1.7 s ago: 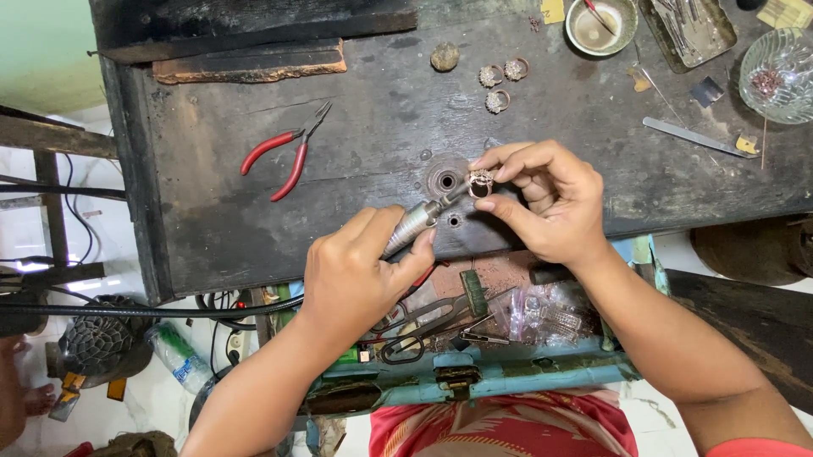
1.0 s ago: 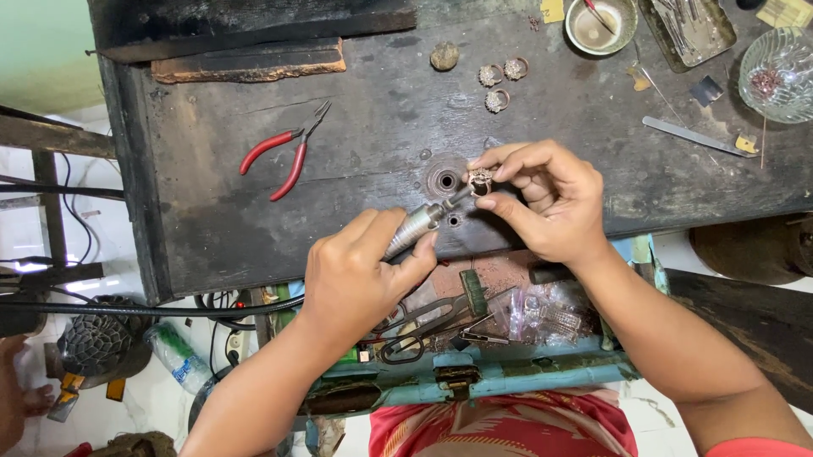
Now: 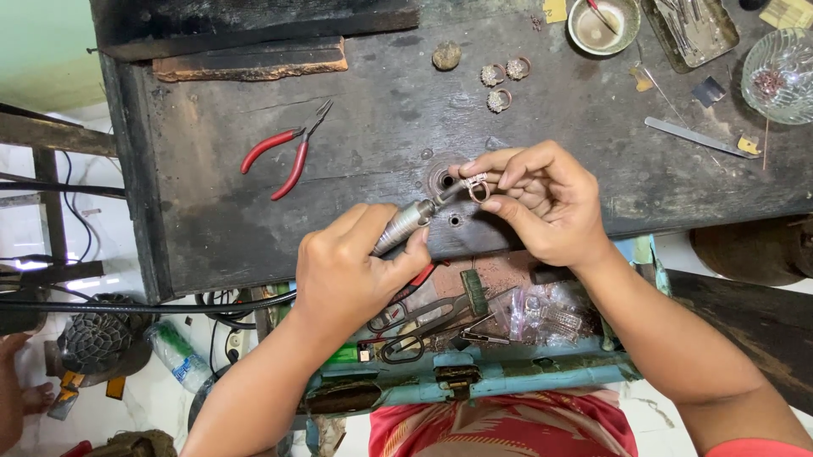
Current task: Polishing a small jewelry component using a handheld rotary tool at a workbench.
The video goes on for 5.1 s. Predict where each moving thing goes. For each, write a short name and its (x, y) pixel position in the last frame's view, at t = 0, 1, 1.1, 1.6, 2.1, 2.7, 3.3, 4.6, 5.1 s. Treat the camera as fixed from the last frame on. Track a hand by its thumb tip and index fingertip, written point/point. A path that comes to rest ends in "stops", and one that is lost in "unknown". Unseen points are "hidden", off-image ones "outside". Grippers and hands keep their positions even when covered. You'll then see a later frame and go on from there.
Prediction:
right hand: (485, 199)/(501, 183) (485, 199)/(506, 188) (484, 198)/(507, 188) (482, 198)/(507, 188) (483, 199)/(506, 188) (492, 176)/(485, 167) (479, 191)/(474, 169) stops

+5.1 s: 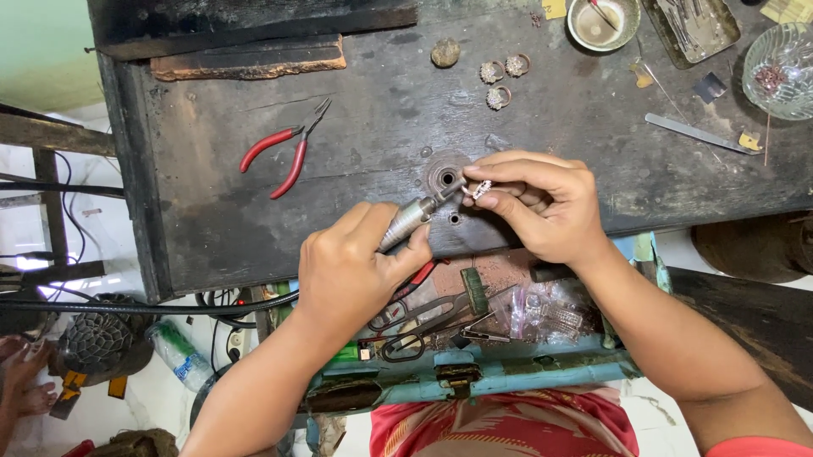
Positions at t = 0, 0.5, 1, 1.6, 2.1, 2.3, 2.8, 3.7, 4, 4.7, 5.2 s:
silver rotary tool handpiece: (405, 221) (413, 228) (413, 228) (405, 221) (401, 212) (411, 215) (424, 222) (417, 217) (425, 221) (416, 219) (409, 218)
left hand: (426, 231)/(399, 229) (431, 234)/(404, 233) (430, 237)/(403, 232) (426, 230)/(399, 229) (420, 219)/(398, 211) (429, 227)/(409, 213) (437, 236)/(417, 219) (432, 229)/(413, 215) (437, 233)/(417, 218) (429, 231)/(409, 220) (427, 231)/(406, 223)
right hand: (478, 191)/(474, 172) (478, 191)/(473, 172) (482, 192)/(477, 175) (481, 193)/(477, 177) (477, 196)/(477, 167) (477, 195)/(481, 167) (477, 199)/(487, 174) (479, 201)/(496, 184) (480, 197)/(494, 183) (483, 190)/(498, 173) (485, 190)/(498, 175)

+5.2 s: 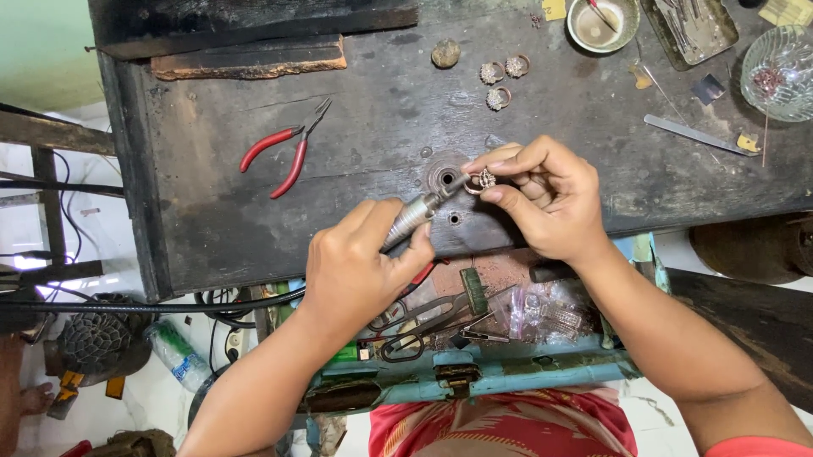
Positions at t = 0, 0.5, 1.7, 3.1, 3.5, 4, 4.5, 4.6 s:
right hand: (485, 190)/(497, 175) (485, 191)/(498, 176) (481, 195)/(495, 172) (486, 192)/(492, 162) (485, 193)/(492, 162) (485, 192)/(491, 163) (484, 191)/(481, 171) (483, 192)/(479, 169)

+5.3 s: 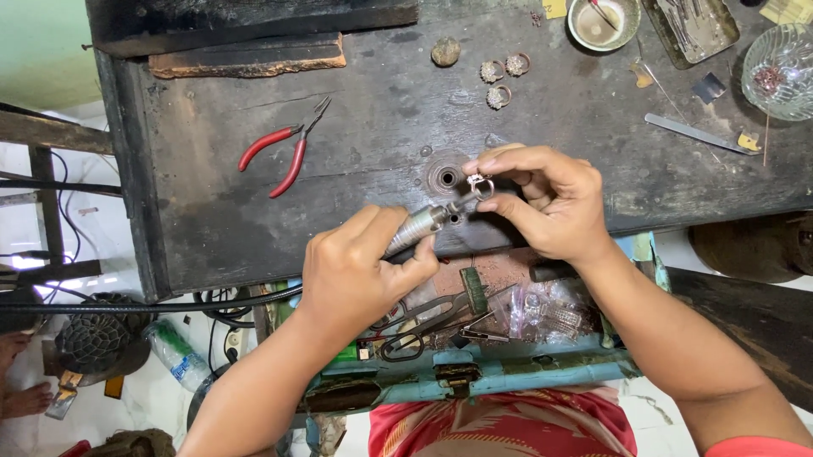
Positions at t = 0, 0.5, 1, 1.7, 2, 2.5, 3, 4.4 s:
silver rotary tool handpiece: (414, 227) (411, 224) (416, 230) (409, 226) (407, 225) (415, 229) (403, 219) (438, 175)
ornate metal ring: (480, 185) (482, 185) (480, 184) (482, 185) (483, 185) (482, 184) (481, 183) (520, 140)
left hand: (429, 236)/(406, 228) (428, 234)/(406, 227) (429, 239)/(408, 229) (426, 237)/(403, 228) (423, 234)/(401, 227) (429, 239)/(406, 230) (421, 230)/(398, 225) (445, 193)/(427, 177)
right hand: (478, 202)/(485, 169) (477, 202)/(486, 171) (479, 199)/(488, 171) (477, 199)/(491, 171) (476, 200)/(492, 172) (481, 199)/(495, 169) (484, 201)/(499, 168) (514, 150)/(529, 122)

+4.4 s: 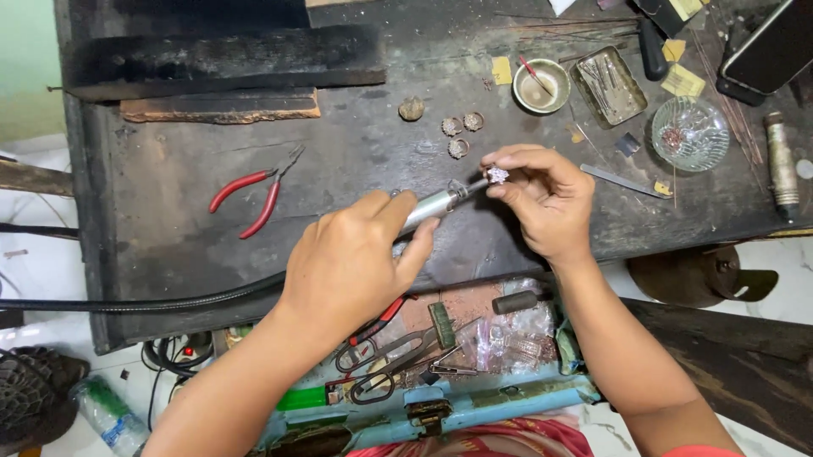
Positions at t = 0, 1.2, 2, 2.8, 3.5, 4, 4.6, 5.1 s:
right hand: (490, 184)/(504, 159) (490, 187)/(499, 167) (489, 186)/(491, 165) (488, 185)/(493, 162) (486, 186)/(482, 169) stops

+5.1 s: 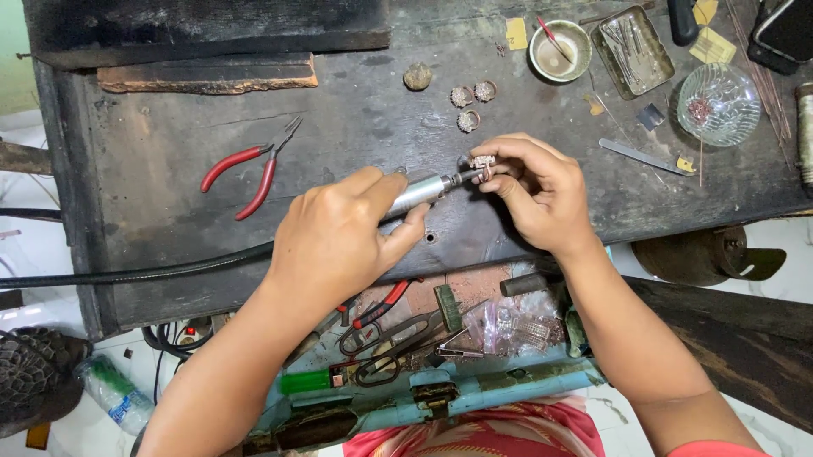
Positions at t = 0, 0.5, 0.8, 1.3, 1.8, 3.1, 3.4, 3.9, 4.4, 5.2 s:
silver rotary tool handpiece: (413, 196) (410, 196) (413, 196) (414, 198) (415, 194) (420, 197) (414, 195) (414, 199) (411, 196) (398, 184)
ornate metal ring: (483, 166) (482, 164) (478, 168) (478, 168) (479, 167) (478, 167) (480, 165) (481, 165) (484, 164) (496, 147)
left hand: (418, 212)/(398, 197) (415, 211)/(392, 198) (421, 214)/(396, 203) (421, 215)/(397, 198) (420, 213)/(398, 198) (426, 216)/(408, 194) (419, 212)/(397, 195) (420, 216)/(398, 198) (418, 214)/(396, 197) (403, 201)/(382, 186)
right hand: (481, 176)/(477, 156) (480, 177)/(480, 152) (481, 175)/(475, 157) (476, 178)/(475, 156) (478, 178)/(475, 155) (477, 179)/(474, 155) (479, 178)/(478, 151) (480, 177)/(476, 155) (486, 170)/(478, 150) (489, 170)/(497, 127)

